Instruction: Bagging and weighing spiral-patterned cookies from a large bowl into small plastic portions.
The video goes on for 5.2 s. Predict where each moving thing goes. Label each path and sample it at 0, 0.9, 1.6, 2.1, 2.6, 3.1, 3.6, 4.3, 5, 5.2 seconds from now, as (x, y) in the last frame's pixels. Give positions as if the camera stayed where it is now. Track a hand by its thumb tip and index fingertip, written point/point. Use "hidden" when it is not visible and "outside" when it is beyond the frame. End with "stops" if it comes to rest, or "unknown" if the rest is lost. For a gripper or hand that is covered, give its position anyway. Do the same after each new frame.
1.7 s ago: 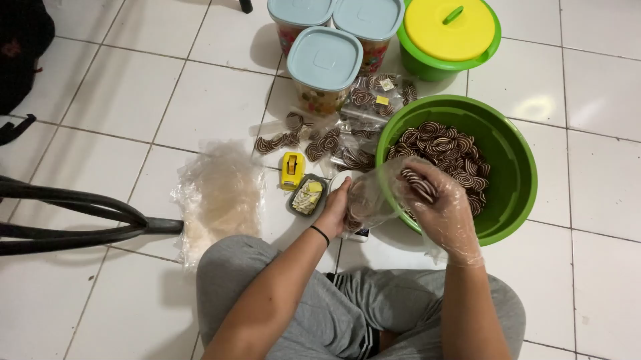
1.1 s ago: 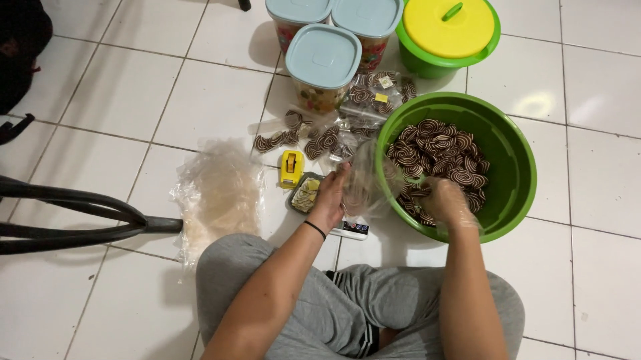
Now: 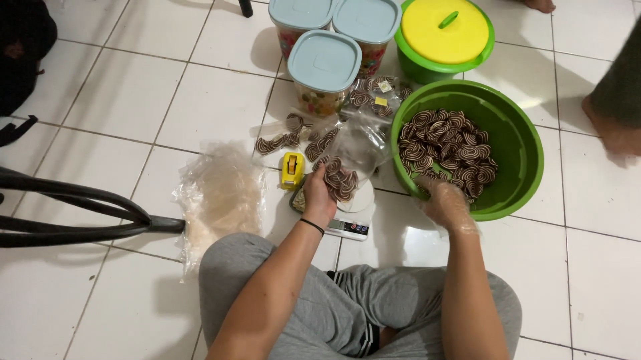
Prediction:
clear plastic bag of spiral cookies: (351, 165) (370, 198) (357, 183) (354, 180) (354, 180) (354, 178) (352, 180) (374, 191) (390, 186) (390, 186)
left hand: (318, 166)/(323, 167) (361, 200)/(362, 199) (345, 176)/(341, 178) (330, 178)/(323, 173) (331, 180)/(328, 177) (334, 181)/(331, 179) (338, 185)/(336, 183) (372, 206)/(367, 196) (376, 203)/(374, 195) (373, 198)/(371, 194)
right hand: (418, 206)/(413, 184) (400, 191)/(395, 190) (369, 201)/(374, 189) (378, 199)/(393, 187) (380, 196)/(391, 185) (367, 195)/(384, 183) (367, 192)/(369, 187) (391, 196)/(383, 194) (388, 209)/(389, 194) (387, 209)/(390, 193)

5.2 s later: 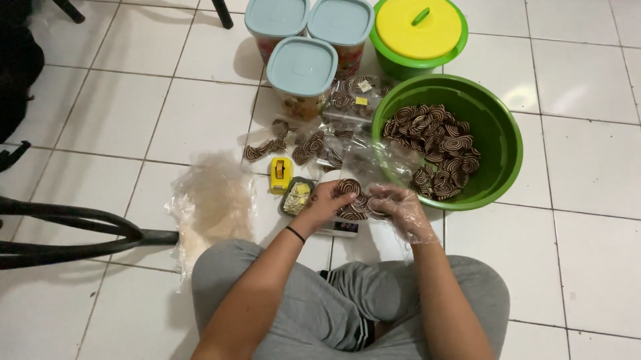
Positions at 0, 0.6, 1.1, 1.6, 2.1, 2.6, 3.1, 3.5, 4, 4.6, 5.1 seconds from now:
clear plastic bag of spiral cookies: (369, 182) (405, 163) (425, 161) (424, 162) (422, 160) (338, 190) (334, 187) (334, 187) (336, 186) (335, 188) (351, 183)
left hand: (355, 196)/(353, 192) (383, 164)/(379, 173) (410, 153)/(400, 154) (406, 147)/(402, 149) (401, 151)/(399, 153) (315, 181)/(322, 182) (319, 178)/(315, 170) (310, 190)/(317, 186) (322, 189)/(319, 189) (321, 190)/(319, 189) (349, 202)/(352, 185)
right hand: (367, 205)/(370, 189) (393, 186)/(397, 173) (433, 161)/(426, 167) (453, 154)/(431, 159) (427, 164)/(423, 158) (356, 191)/(356, 191) (367, 193)/(370, 192) (366, 199)/(369, 193) (362, 197)/(370, 190) (351, 197)/(356, 193) (366, 190)/(366, 185)

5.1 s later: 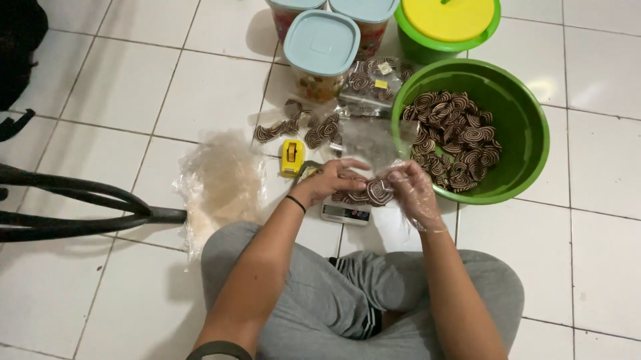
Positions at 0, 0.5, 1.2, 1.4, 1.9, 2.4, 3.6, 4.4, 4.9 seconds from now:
clear plastic bag of spiral cookies: (371, 167) (375, 163) (377, 164) (380, 160) (424, 141) (428, 141) (427, 159) (439, 163) (386, 155)
left hand: (369, 187)/(371, 169) (375, 192)/(374, 176) (375, 182)/(374, 172) (383, 180)/(378, 174) (417, 155)/(414, 146) (428, 144)/(418, 145) (432, 153)/(420, 156) (436, 160)/(425, 162) (368, 163)/(371, 165)
right hand: (387, 174)/(386, 170) (380, 201)/(387, 173) (384, 198)/(387, 171) (394, 187)/(397, 186) (431, 174)/(441, 146) (439, 170)/(446, 157) (445, 159)/(445, 153) (475, 154)/(464, 151) (396, 169)/(393, 161)

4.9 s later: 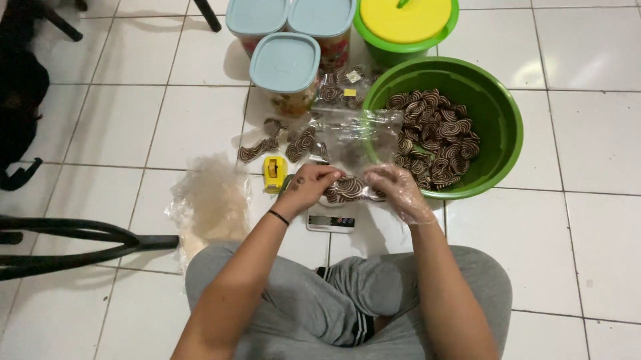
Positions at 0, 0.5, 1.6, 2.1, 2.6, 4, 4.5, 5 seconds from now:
clear plastic bag of spiral cookies: (355, 165) (347, 177) (332, 185) (333, 184) (332, 179) (323, 194) (277, 153) (283, 137)
left hand: (339, 174)/(343, 175) (332, 185)/(334, 183) (314, 171)/(308, 165) (320, 180)/(316, 175) (318, 179)/(316, 194) (302, 192)/(303, 204) (254, 146)/(273, 154) (236, 141)/(258, 144)
right hand: (365, 178)/(363, 170) (360, 188)/(362, 183) (363, 191)/(369, 186) (351, 187)/(356, 173) (347, 190)/(344, 175) (350, 175)/(350, 183) (285, 133)/(290, 144) (310, 191)/(318, 172)

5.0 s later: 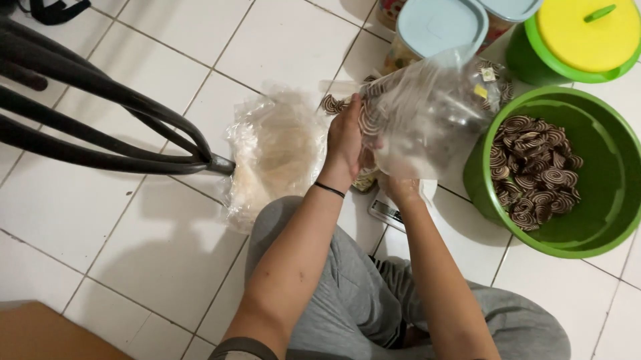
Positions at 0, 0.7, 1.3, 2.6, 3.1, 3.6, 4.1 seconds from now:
clear plastic bag of spiral cookies: (416, 115) (418, 115) (423, 118) (421, 156) (419, 162) (439, 172) (470, 224)
left hand: (355, 94)/(371, 106) (359, 96)/(374, 101) (362, 98)/(377, 104) (388, 129)/(389, 150) (400, 132)/(400, 146) (394, 124)/(406, 136) (448, 209)/(450, 213)
right hand: (375, 171)/(391, 154) (376, 168)/(382, 150) (371, 174)/(389, 152) (429, 169)/(433, 172) (409, 168)/(411, 168) (474, 190)/(463, 174) (521, 212)/(504, 207)

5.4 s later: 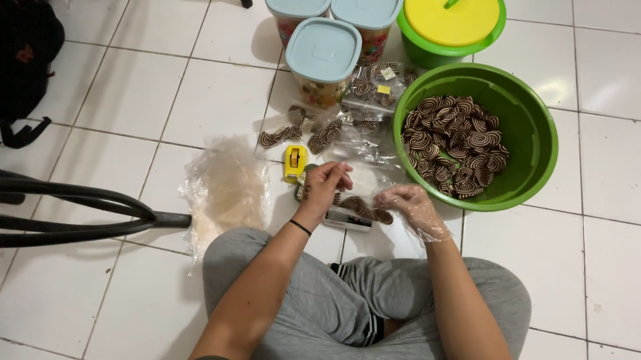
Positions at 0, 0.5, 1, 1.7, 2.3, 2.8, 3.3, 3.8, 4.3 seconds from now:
clear plastic bag of spiral cookies: (365, 192) (361, 190) (371, 186) (365, 196) (372, 199) (365, 198) (378, 204) (369, 273) (369, 273)
left hand: (342, 165)/(349, 171) (342, 164)/(350, 166) (352, 168)/(355, 180) (351, 173)/(351, 176) (352, 171)/(357, 174) (350, 169)/(354, 171) (361, 181)/(367, 182) (413, 250)/(392, 235) (411, 247)/(388, 255)
right hand: (379, 196)/(377, 195) (376, 196)/(375, 192) (403, 180)/(391, 184) (402, 186)/(402, 188) (386, 192)/(387, 196) (387, 196)/(384, 198) (407, 185)/(405, 193) (457, 175)/(415, 149) (446, 176)/(417, 145)

